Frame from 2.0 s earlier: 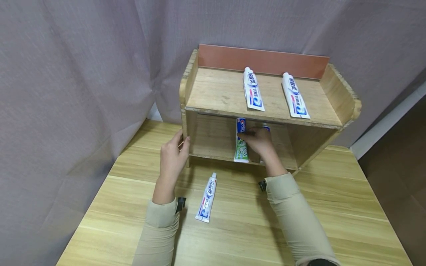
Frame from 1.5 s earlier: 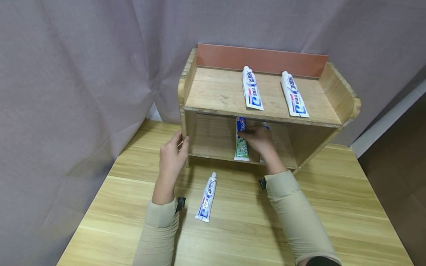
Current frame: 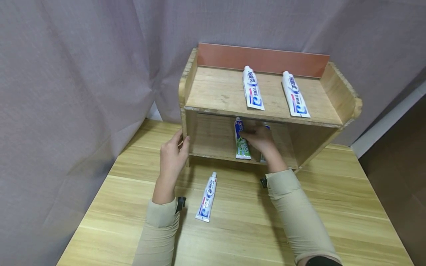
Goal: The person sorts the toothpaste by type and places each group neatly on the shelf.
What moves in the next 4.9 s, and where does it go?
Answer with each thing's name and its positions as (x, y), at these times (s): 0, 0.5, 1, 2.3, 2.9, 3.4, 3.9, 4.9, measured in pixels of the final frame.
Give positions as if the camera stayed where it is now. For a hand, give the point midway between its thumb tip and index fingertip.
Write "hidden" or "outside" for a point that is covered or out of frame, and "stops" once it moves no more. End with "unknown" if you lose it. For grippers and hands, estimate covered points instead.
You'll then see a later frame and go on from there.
right hand: (251, 130) (249, 135) (250, 133) (250, 137) (250, 139) (249, 142) (249, 144) (249, 149)

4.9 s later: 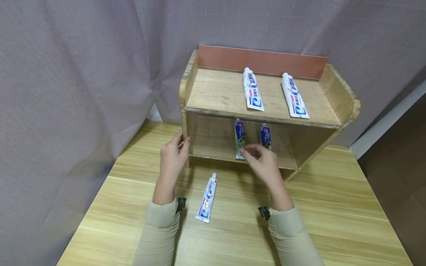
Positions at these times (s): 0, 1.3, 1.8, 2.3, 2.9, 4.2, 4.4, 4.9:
right hand: (249, 149) (247, 167) (245, 173) (239, 185) (227, 194) (217, 198) (218, 199) (221, 201)

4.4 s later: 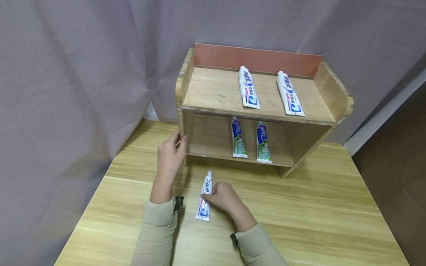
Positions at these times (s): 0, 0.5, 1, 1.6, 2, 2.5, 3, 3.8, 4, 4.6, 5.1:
white toothpaste tube with blue lettering: (206, 196) (209, 198) (212, 197) (212, 196) (213, 193) (215, 190) (216, 187) (219, 183) (219, 181) (219, 176) (220, 171)
right hand: (215, 197) (218, 199) (219, 198) (218, 196) (219, 194) (221, 191) (223, 188) (225, 183) (225, 182) (226, 178) (226, 173)

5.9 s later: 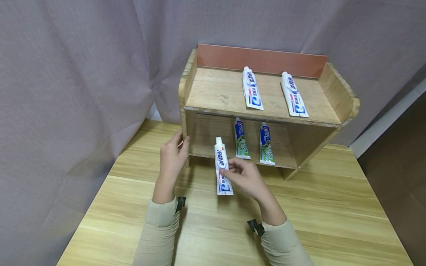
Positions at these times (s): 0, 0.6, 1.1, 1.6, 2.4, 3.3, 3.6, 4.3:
white toothpaste tube with blue lettering: (222, 167) (223, 165) (224, 162) (224, 160) (223, 156) (222, 147) (222, 142) (221, 117)
right hand: (229, 170) (229, 167) (230, 166) (230, 163) (229, 159) (227, 152) (227, 147) (228, 123)

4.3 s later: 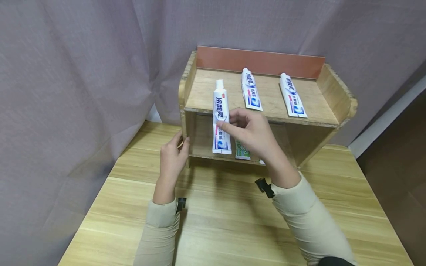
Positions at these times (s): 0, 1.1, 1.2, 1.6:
white toothpaste tube with blue lettering: (221, 118) (217, 88) (216, 86) (212, 82)
right hand: (228, 124) (223, 91) (221, 88) (218, 83)

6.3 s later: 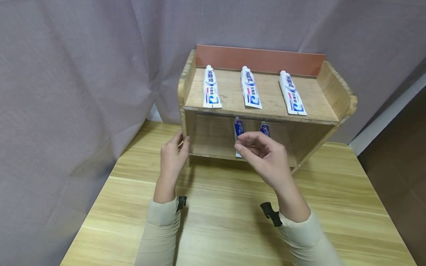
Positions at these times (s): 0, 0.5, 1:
right hand: (245, 143) (248, 154) (248, 161)

